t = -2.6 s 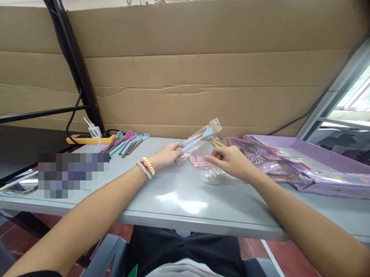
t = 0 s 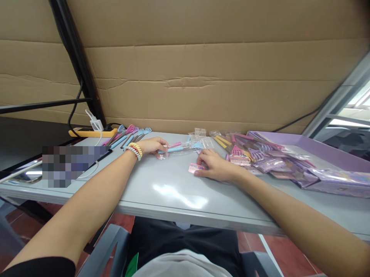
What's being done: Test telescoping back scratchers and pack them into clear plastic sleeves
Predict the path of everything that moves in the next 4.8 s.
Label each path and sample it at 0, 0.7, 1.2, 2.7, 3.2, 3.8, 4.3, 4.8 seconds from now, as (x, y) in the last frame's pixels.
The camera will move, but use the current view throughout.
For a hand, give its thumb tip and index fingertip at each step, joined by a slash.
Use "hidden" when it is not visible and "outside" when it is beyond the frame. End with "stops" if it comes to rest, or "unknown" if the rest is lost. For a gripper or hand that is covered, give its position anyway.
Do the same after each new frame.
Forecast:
blue back scratcher in clear sleeve: (182, 148) (185, 147) (190, 149) (188, 148) (187, 148) (187, 150) stops
clear sleeve with pink label: (198, 167) (221, 145) (221, 143) (225, 143) (222, 145) (220, 148) (220, 146) (221, 149)
right hand: (194, 173)/(200, 166) (226, 146)/(231, 148) (225, 149)/(230, 150) (225, 145)/(232, 140) (228, 148)/(225, 144) (226, 148)/(224, 146) (234, 147)/(230, 144) (223, 144)/(230, 146)

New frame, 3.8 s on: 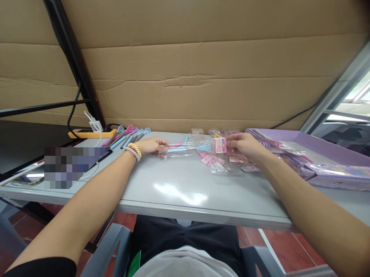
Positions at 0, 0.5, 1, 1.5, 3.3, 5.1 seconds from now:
clear sleeve with pink label: (219, 145) (219, 143) (220, 147) (225, 144) (228, 146) hidden
right hand: (225, 146)/(223, 143) (233, 145)/(229, 141) (221, 141)/(228, 144) (230, 143)/(239, 142) (231, 143)/(229, 139) unknown

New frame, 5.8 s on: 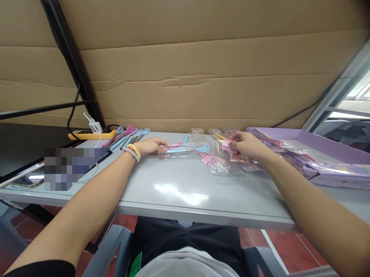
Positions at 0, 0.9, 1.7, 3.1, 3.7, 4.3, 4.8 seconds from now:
right hand: (231, 146)/(227, 142) (230, 143)/(232, 145) (232, 140)/(228, 130) (228, 146)/(225, 142) (229, 147)/(226, 140) (229, 147)/(225, 142) (230, 147)/(224, 143)

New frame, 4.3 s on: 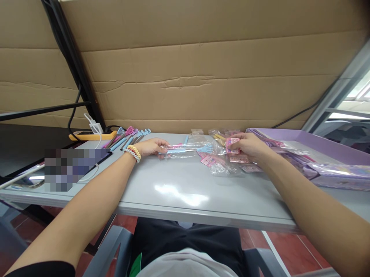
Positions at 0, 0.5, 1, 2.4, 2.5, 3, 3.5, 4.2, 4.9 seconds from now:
blue back scratcher in clear sleeve: (188, 150) (188, 150) (188, 149) (187, 151) (187, 151) (193, 144) (198, 149) (201, 150) (213, 157)
clear sleeve with pink label: (229, 146) (229, 147) (227, 145) (221, 149) (220, 149) (225, 141) (229, 141) (241, 148) (262, 160)
left hand: (170, 153)/(171, 152) (170, 153)/(170, 152) (171, 153)/(171, 152) (170, 153)/(170, 152) (170, 153)/(170, 152) (175, 149)/(176, 149) (179, 153)/(178, 153) (187, 153)/(185, 156) (192, 155)/(191, 153)

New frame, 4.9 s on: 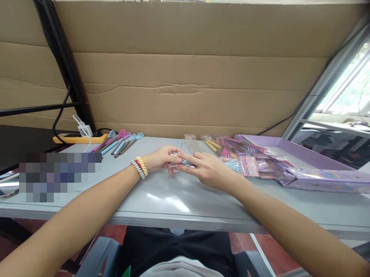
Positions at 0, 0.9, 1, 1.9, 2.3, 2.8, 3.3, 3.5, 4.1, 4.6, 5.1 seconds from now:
blue back scratcher in clear sleeve: (205, 162) hidden hidden (230, 147) stops
clear sleeve with pink label: (208, 170) (208, 170) (208, 170) (203, 168) (200, 170) (199, 167) (197, 164) (197, 165) (191, 163) (188, 163) (187, 168)
pink handle grip: hidden (170, 149) (170, 150) (168, 152) (166, 153) (168, 155) (170, 154) (169, 154) (170, 159) stops
left hand: (185, 160)/(184, 158) (172, 151)/(172, 150) (170, 153)/(171, 152) (163, 151)/(160, 153) (161, 157)/(157, 158) (167, 160)/(156, 163) (169, 159)/(156, 162) (170, 154)/(158, 160) (174, 154)/(173, 154) (169, 163)/(169, 164) (177, 172)/(172, 164)
right hand: (196, 168)/(177, 167) (215, 142)/(218, 139) (212, 138)/(217, 136) (198, 162)/(203, 152) (197, 160)/(200, 157) (196, 170)/(200, 166) (203, 172)/(201, 175) (201, 163)/(197, 165) (198, 164)/(189, 166) (200, 164)/(203, 160) (201, 168)/(201, 156)

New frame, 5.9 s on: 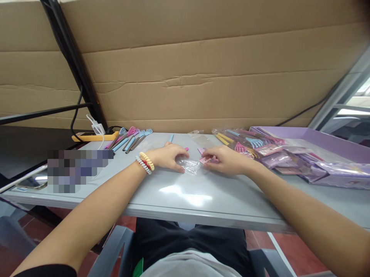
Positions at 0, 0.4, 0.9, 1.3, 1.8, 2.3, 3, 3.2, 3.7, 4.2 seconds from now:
light blue handle grip: (171, 138) (171, 138) (171, 138) (171, 138) (171, 138) (171, 138) (171, 138) (171, 138) (177, 135) (182, 132)
blue back scratcher with dark shaft: (141, 138) (141, 138) (141, 138) (141, 137) (140, 136) (163, 139) (237, 148) (247, 147) (240, 150) (236, 151)
left hand: (185, 172)/(189, 161) (186, 173)/(191, 161) (187, 175)/(194, 160) (154, 134)/(154, 134) (142, 142)/(139, 141) unknown
right hand: (205, 163)/(203, 160) (205, 167)/(196, 158) (204, 156)/(201, 159) (213, 158)/(206, 160) (211, 159)/(207, 160) (212, 156)/(208, 158) (211, 144)/(201, 149) (217, 138)/(212, 140) (217, 141)/(211, 141) (214, 145)/(209, 146)

